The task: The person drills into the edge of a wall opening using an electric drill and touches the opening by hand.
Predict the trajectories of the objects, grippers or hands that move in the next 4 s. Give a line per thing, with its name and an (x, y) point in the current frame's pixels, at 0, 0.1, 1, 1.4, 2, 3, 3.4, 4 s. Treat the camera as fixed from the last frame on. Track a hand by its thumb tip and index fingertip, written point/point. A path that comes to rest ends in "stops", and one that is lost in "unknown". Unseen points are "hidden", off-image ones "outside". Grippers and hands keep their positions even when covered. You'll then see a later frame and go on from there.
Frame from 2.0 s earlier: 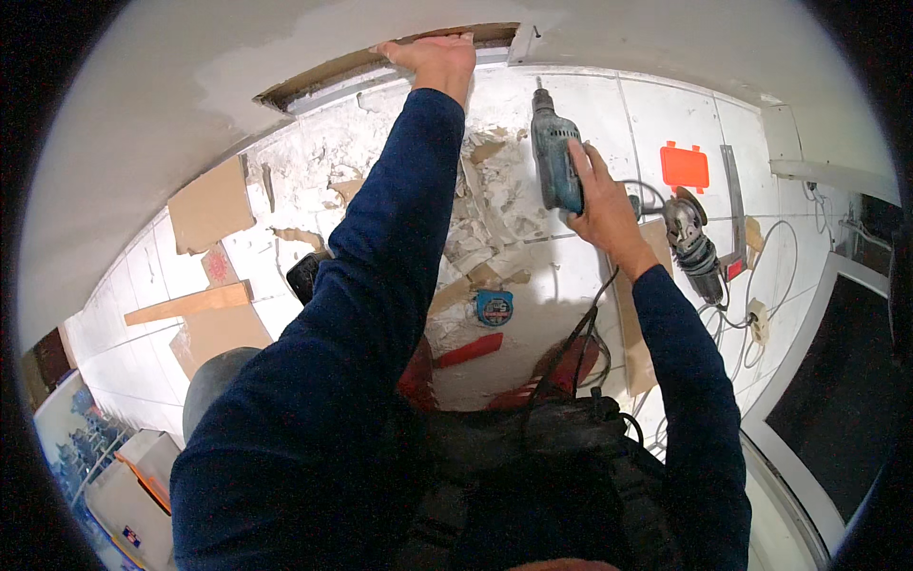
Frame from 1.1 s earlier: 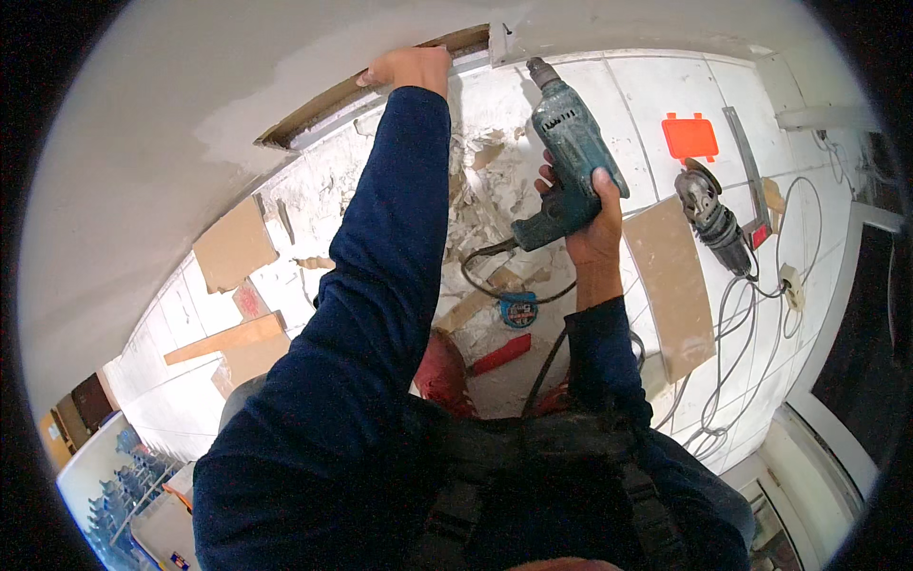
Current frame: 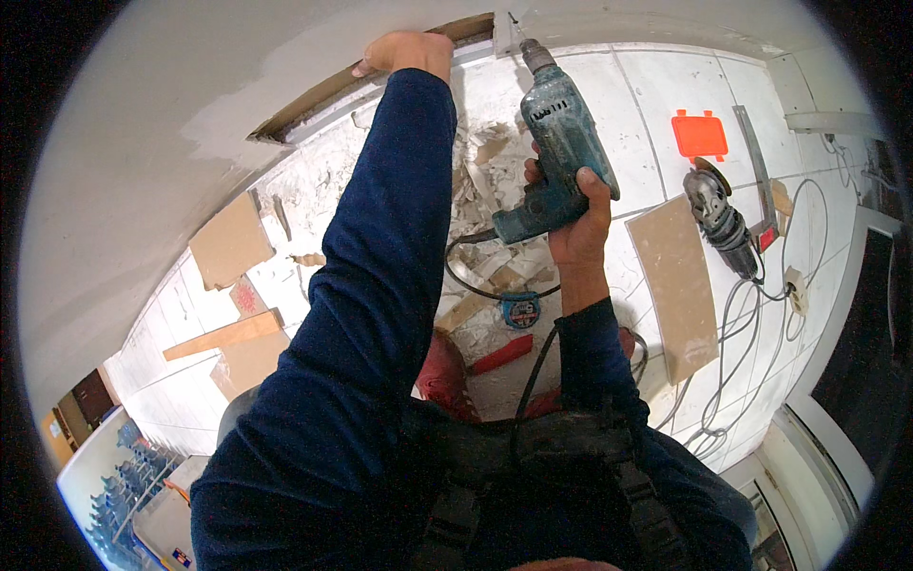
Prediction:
left hand: (430, 42)/(411, 43) (433, 43)/(411, 44) (447, 71)/(418, 59) (447, 64)/(417, 56) (443, 77)/(418, 65) (443, 73)/(414, 60) (385, 49)/(387, 36) (356, 39)/(377, 22)
right hand: (585, 171)/(559, 143) (587, 171)/(561, 143) (590, 171)/(562, 141) (589, 169)/(561, 139) (581, 161)/(574, 136) (566, 158)/(576, 130) stops

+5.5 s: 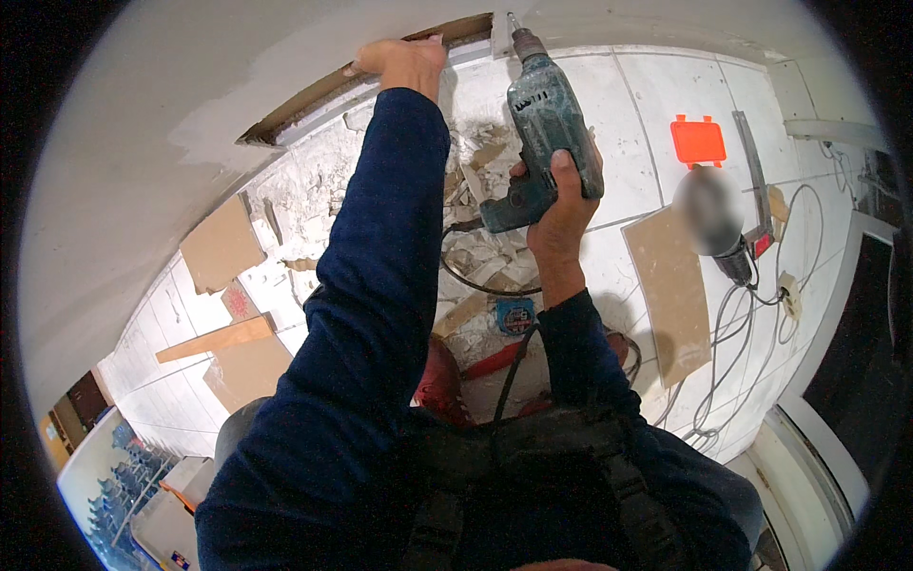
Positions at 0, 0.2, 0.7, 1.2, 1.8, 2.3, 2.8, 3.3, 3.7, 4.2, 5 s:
left hand: (348, 54)/(381, 34) (341, 65)/(380, 29) (354, 64)/(411, 24) (362, 54)/(416, 12) (365, 48)/(413, 12) (365, 50)/(416, 11) (368, 47)/(414, 11) (367, 59)/(422, 17) (393, 44)/(453, 21) (474, 27)/(475, 27) (487, 35)/(494, 33)

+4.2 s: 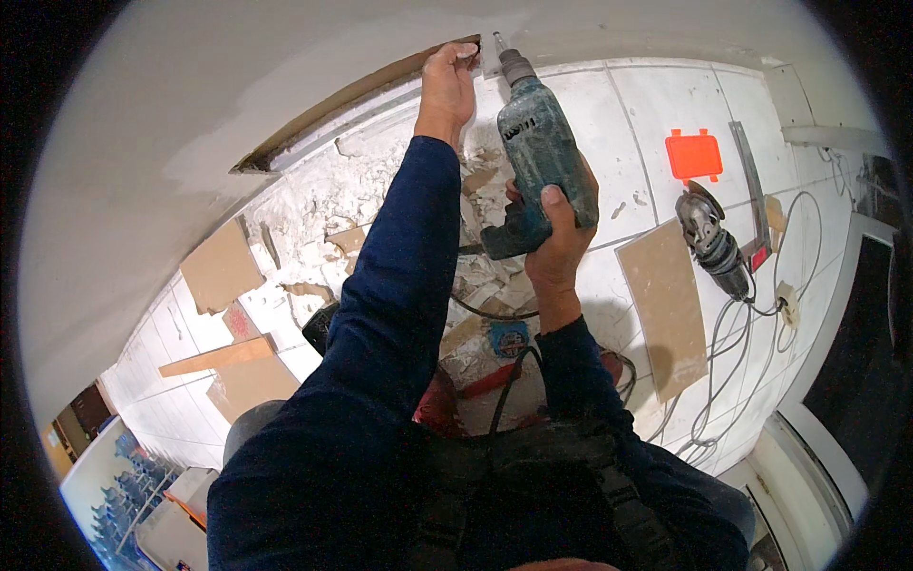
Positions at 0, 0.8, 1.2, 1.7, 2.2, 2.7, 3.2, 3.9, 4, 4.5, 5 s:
teal corded electric drill: (544, 153) (539, 151) (539, 152) (533, 152) (546, 154) (581, 163) (608, 173) (598, 179) stops
left hand: (460, 46)/(462, 46) (475, 53)/(482, 50) (482, 53)/(485, 56) (483, 45)/(492, 50) (493, 47)/(495, 48) (503, 41)/(498, 50) (331, 111)/(356, 81) (262, 137)/(292, 107) (253, 139)/(292, 111) (333, 341)/(327, 339) (350, 351)/(348, 343)
right hand: (552, 189)/(566, 153) (549, 181)/(561, 154) (561, 181)/(542, 160) (559, 179)/(538, 158) (573, 186)/(555, 164) (603, 198)/(581, 167) (638, 200)/(603, 165) (632, 204)/(597, 173) (631, 202)/(589, 171) (632, 202)/(585, 168) (636, 201)/(593, 171)

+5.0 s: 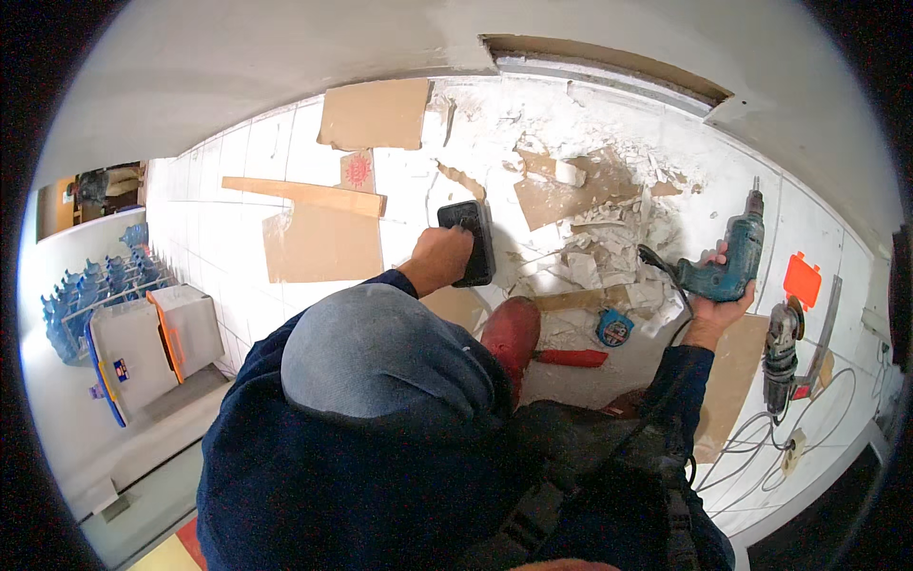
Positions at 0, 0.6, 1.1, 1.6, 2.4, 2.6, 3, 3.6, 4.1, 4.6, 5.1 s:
teal corded electric drill: (739, 254) (716, 213) (650, 105) (619, 104) (565, 141) (555, 164) (561, 152) (509, 172) (504, 174) (484, 184) (453, 176)
small black screw: hidden hidden hidden hidden hidden hidden hidden (419, 108) (424, 92) (426, 92) (449, 61)
left hand: (455, 258)/(456, 250) (456, 239)/(462, 231) (467, 241)/(461, 233) (463, 221)/(462, 215) (460, 212)/(454, 216) (451, 194)/(444, 198) (453, 227)/(452, 232) (408, 102)/(420, 101) (409, 88)/(421, 86) (417, 84)/(425, 85) (441, 69)/(452, 73)
right hand: (754, 284)/(733, 243) (746, 248)/(719, 206) (693, 115)/(626, 71) (679, 121)/(616, 73) (609, 152)/(573, 134) (596, 180)/(566, 168) (598, 165)/(568, 153) (530, 208)/(536, 163) (515, 219)/(538, 157) (491, 232)/(508, 166) (459, 235)/(455, 161)

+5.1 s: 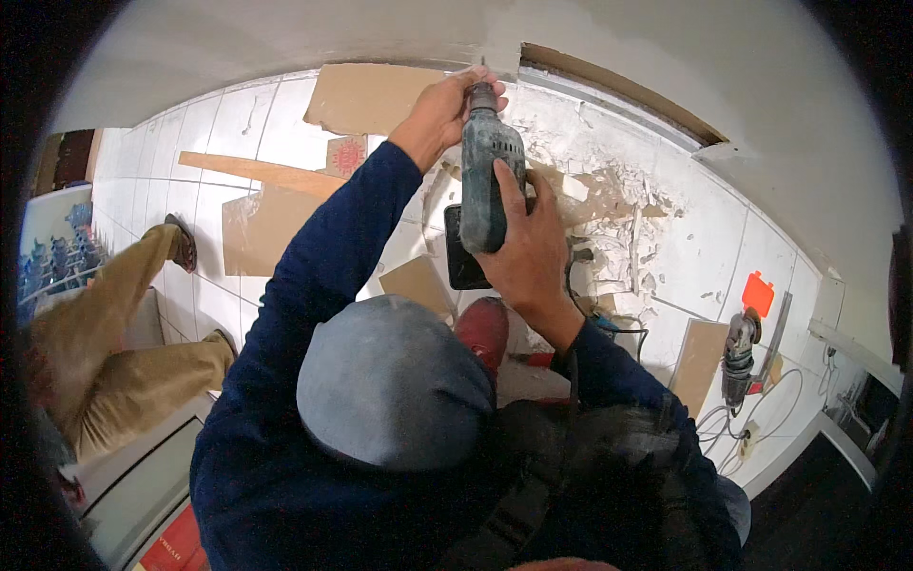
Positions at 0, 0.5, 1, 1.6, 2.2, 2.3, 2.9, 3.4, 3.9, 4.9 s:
teal corded electric drill: (491, 178) (493, 165) (498, 156) (494, 158) (497, 155) (496, 156) (496, 154) (491, 151) (487, 153) (480, 152)
small black screw: (484, 61) (511, 57) (515, 50) stops
left hand: (473, 67)/(484, 74) (502, 65)/(511, 74) (509, 56)/(517, 68) (502, 57)/(511, 66) (508, 56)/(516, 66) (508, 55)/(516, 67) (505, 58)/(517, 71) (500, 206)/(498, 195) (459, 161)/(500, 160) (453, 164)/(491, 160)
right hand: (481, 238)/(503, 165) (487, 232)/(522, 152) (495, 224)/(524, 144) (493, 229)/(520, 146) (492, 225)/(521, 143) (493, 226)/(520, 144) (489, 221)/(519, 141) (485, 217)/(516, 142) (560, 70)/(550, 63) (575, 48)/(560, 48)

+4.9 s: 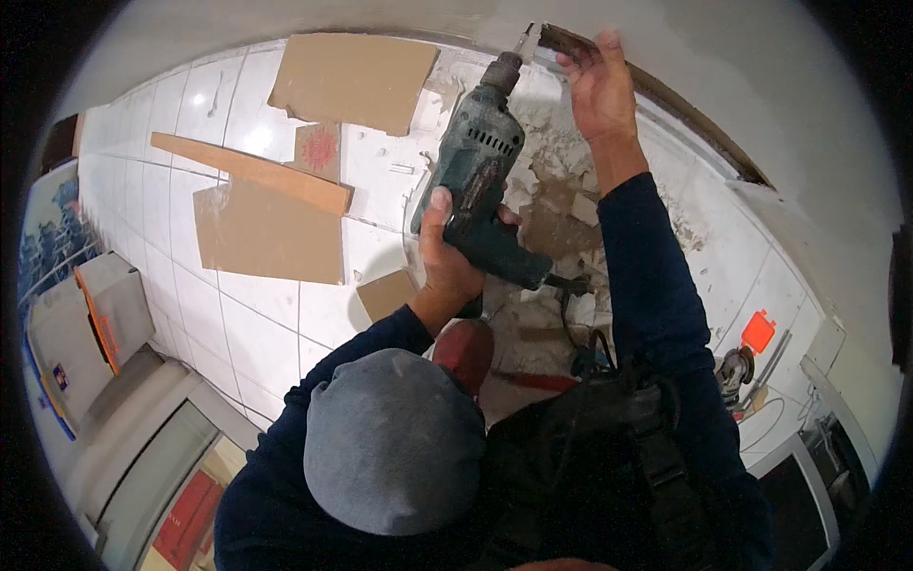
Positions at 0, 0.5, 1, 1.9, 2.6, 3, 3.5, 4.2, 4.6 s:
teal corded electric drill: (472, 168) (479, 166) (485, 164) (490, 158) (492, 157) (494, 158) stops
left hand: (435, 190)/(487, 173) (431, 184)/(486, 168) (447, 184)/(496, 166) (443, 174)/(501, 162) (445, 173)/(505, 161) (452, 175)/(506, 160) (452, 177)/(509, 159) stops
right hand: (615, 34)/(594, 28) (609, 35)/(582, 34) (608, 38)/(576, 37) (612, 37)/(562, 33) (616, 38)/(564, 33) (613, 38)/(565, 21) (610, 36)/(559, 33) (611, 37)/(566, 39) (609, 37)/(570, 46)

